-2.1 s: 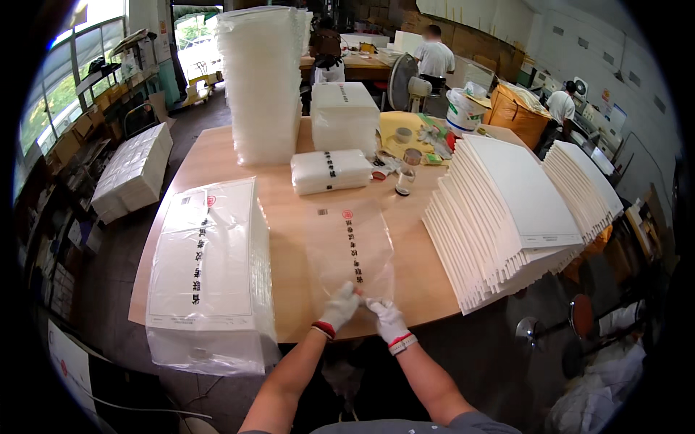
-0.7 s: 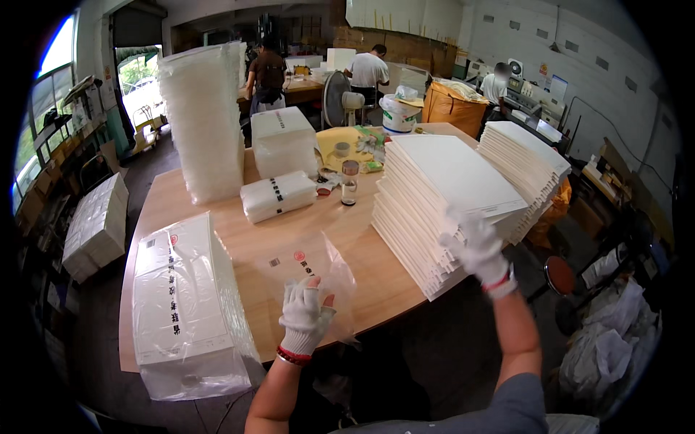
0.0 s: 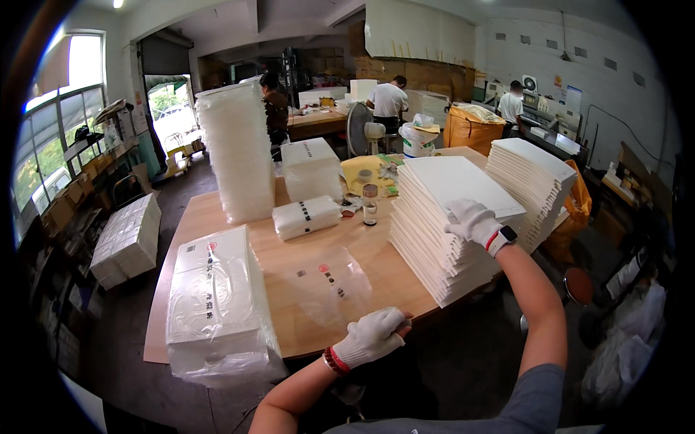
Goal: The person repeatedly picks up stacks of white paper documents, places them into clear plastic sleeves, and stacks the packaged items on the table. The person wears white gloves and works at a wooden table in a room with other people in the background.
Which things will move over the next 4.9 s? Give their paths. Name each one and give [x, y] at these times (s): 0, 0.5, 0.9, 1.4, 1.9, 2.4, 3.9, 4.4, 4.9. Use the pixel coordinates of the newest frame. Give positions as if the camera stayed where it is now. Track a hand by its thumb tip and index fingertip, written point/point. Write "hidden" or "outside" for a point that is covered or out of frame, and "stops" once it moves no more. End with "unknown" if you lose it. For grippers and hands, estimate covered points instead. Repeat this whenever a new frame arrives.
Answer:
clear printed plastic sleeve: [329, 286] [329, 286] [329, 286] [324, 285] [331, 302] [336, 332] [215, 273] [206, 290] [207, 289]
white paper document: [464, 187] [434, 250] [438, 268] [377, 323] [357, 347] [349, 363] [218, 270] [207, 288] [207, 288]
left hand: [406, 329]/[407, 319] [405, 276]/[418, 278] [418, 349]/[409, 313] [344, 289]/[333, 288] [351, 346]/[355, 331] [318, 395]/[310, 392] [180, 312]/[175, 299] [171, 316]/[167, 319] [162, 306]/[154, 302]
right hand: [448, 221]/[446, 202] [430, 319]/[414, 303] [447, 315]/[434, 307] [409, 354]/[409, 345] [386, 324]/[395, 307] [399, 379]/[404, 351] [278, 297]/[273, 297] [240, 311]/[255, 300] [247, 290]/[257, 282]

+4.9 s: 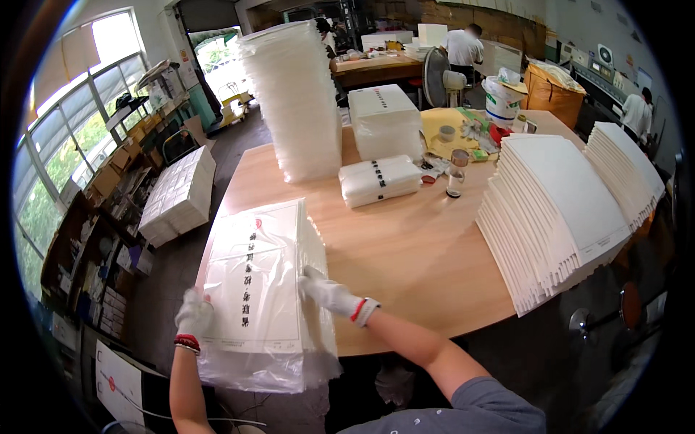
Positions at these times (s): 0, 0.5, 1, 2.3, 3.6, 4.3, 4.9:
clear printed plastic sleeve: [255, 280] [251, 255] stops
white paper document: [255, 278] [251, 255] stops
thick bundle of plastic sleeves: [380, 180] [380, 180] [380, 180] [389, 177] [385, 184] [396, 237] [416, 276]
left hand: [203, 297]/[193, 290] [353, 178]/[342, 175] [347, 182]/[339, 178] [406, 166]/[406, 167] [357, 184]/[345, 200] [358, 223]/[349, 246] [357, 258]/[367, 274]
right hand: [305, 281]/[318, 265] [410, 234]/[416, 223] [424, 198]/[431, 188] [423, 207]/[428, 196] [430, 186]/[435, 184] [432, 231]/[442, 235] [462, 239]/[461, 263]

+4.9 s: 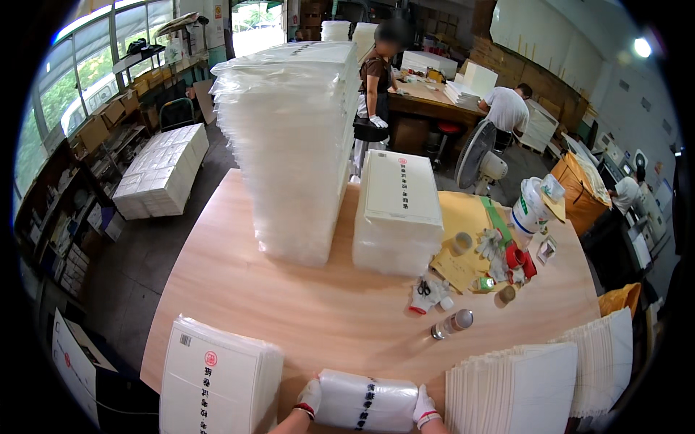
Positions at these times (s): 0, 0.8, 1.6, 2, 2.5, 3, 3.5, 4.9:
thick bundle of plastic sleeves: [367, 401] [363, 381] [363, 381] [364, 382] [364, 381] [365, 380] [366, 384] [371, 312]
left hand: [315, 373]/[322, 382] [327, 396]/[327, 388] [347, 391]/[344, 391] [343, 394]/[341, 392] [349, 393]/[347, 393] [306, 377]/[295, 367] [326, 368]/[317, 375] [320, 324]/[328, 331]
right hand: [424, 384]/[415, 395] [406, 390]/[414, 382] [355, 393]/[355, 386] [364, 396]/[363, 393] [365, 396]/[365, 392] [384, 387]/[398, 376] [402, 383]/[401, 379] [388, 369]/[399, 362]

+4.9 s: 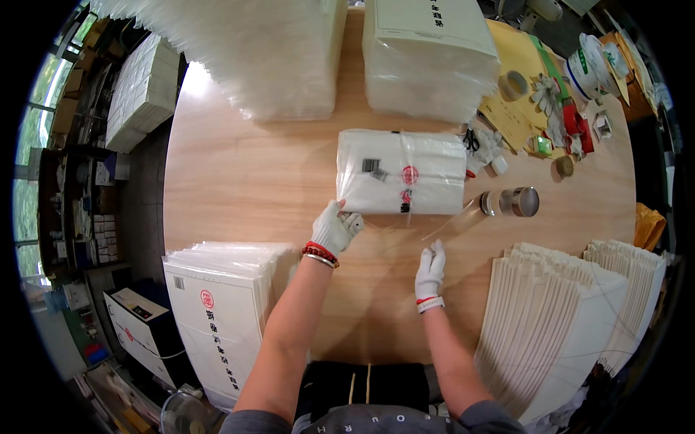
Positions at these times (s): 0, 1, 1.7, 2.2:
thin folded batch of plastic sleeves: [401, 174] [355, 292] [374, 305] [374, 304]
red chair with black frame: hidden hidden [394, 429] [373, 425]
left hand: [335, 199]/[347, 206] [308, 317]/[298, 297] [329, 288]/[316, 276] [330, 283]/[314, 273]
right hand: [426, 252]/[438, 241] [437, 271]/[437, 264] [410, 389]/[411, 389] [376, 407]/[383, 401]

